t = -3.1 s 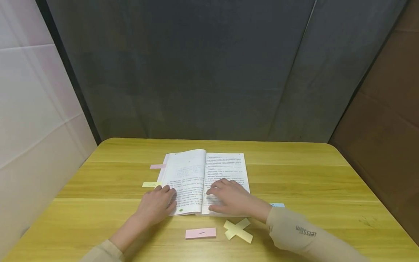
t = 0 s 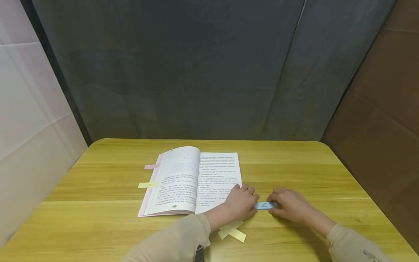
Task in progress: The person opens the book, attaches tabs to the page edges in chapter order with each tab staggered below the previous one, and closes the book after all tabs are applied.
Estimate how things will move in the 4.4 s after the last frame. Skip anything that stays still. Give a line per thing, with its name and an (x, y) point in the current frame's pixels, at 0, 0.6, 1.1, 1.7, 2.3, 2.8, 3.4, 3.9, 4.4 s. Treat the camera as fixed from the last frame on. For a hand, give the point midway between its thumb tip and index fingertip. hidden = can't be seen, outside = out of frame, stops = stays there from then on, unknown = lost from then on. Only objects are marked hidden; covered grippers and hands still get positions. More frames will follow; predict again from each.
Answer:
blue sticky tab pad: (265, 205) (264, 203) (259, 200) (245, 199) (237, 198) (235, 199) (234, 200) stops
left hand: (246, 204) (243, 203) (241, 200) (228, 200) (221, 200) (221, 200) stops
right hand: (259, 206) (258, 203) (252, 202) (237, 201) (234, 198) (235, 197) (235, 195) (232, 199) (229, 200)

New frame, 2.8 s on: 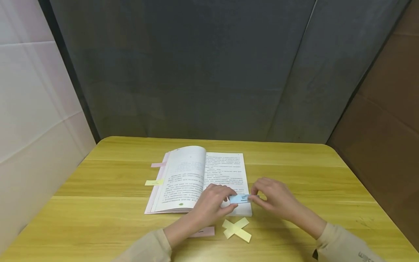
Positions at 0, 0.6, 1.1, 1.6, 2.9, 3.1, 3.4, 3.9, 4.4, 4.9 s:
blue sticky tab pad: (242, 199) (241, 200) (241, 202) (240, 202) (243, 204) (245, 205) (250, 211) (266, 224) (270, 230) (272, 235)
single blue sticky tab: hidden (241, 197) (238, 201) (237, 201) (239, 199) (242, 197) (256, 189) (263, 187) (262, 187) (260, 186)
left hand: (228, 200) (229, 199) (228, 201) (229, 202) (227, 204) (229, 205) (236, 211) (250, 222) (253, 229) (253, 234)
right hand: (242, 197) (241, 195) (238, 198) (235, 199) (239, 198) (243, 195) (256, 188) (263, 186) (262, 185) (259, 184)

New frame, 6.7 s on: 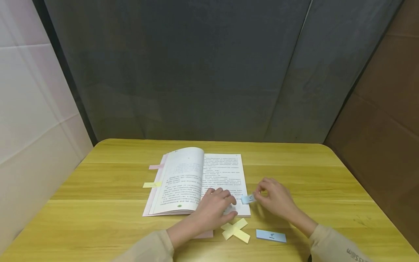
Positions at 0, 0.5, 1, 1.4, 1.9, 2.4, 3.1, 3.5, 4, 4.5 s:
left hand: (227, 207) (233, 208) (237, 212) (234, 211) (234, 212) (233, 212) (179, 203) (168, 200) (154, 198) unknown

